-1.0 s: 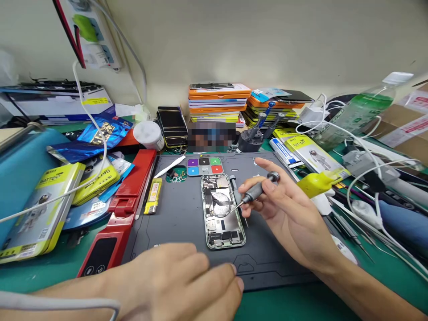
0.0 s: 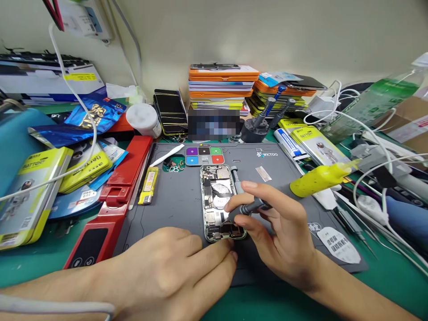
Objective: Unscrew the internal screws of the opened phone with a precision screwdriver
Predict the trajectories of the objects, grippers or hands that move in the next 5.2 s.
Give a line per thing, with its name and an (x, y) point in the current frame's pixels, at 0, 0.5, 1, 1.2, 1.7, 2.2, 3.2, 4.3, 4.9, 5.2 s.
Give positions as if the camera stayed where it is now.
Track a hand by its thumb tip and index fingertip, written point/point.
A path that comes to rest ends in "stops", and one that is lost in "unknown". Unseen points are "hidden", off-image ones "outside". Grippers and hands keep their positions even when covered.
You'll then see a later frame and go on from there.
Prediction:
gray precision screwdriver: (251, 208) (250, 206) (245, 208) (243, 208) (235, 213) (256, 197) (254, 210) (255, 214) (256, 212) (258, 205)
left hand: (222, 277)/(236, 257) (231, 261)/(238, 250) (225, 257)/(235, 252) (225, 256)/(232, 255) (226, 256)/(228, 257) (225, 254)/(233, 251) (229, 253)/(229, 255) (223, 252)/(226, 258) (224, 252)/(226, 256) (224, 252)/(231, 251)
right hand: (235, 218)/(247, 184) (239, 216)/(253, 179) (237, 222)/(246, 183) (236, 222)/(244, 184) (232, 230)/(231, 190) (255, 198)/(264, 161) (255, 218)/(264, 178) (252, 226)/(264, 183) (253, 221)/(263, 181) (262, 209)/(273, 171)

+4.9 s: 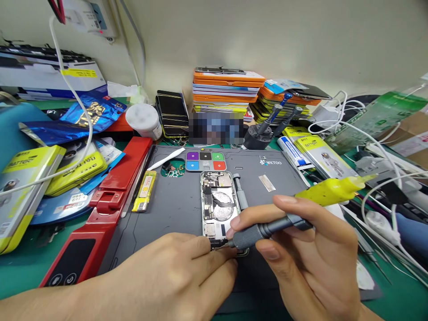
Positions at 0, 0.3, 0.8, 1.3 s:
left hand: (226, 275)/(226, 278) (225, 275)/(232, 271) (221, 276)/(224, 280) (220, 276)/(224, 281)
right hand: (258, 239)/(276, 197) (271, 227)/(287, 186) (261, 231)/(274, 189) (258, 233)/(276, 189)

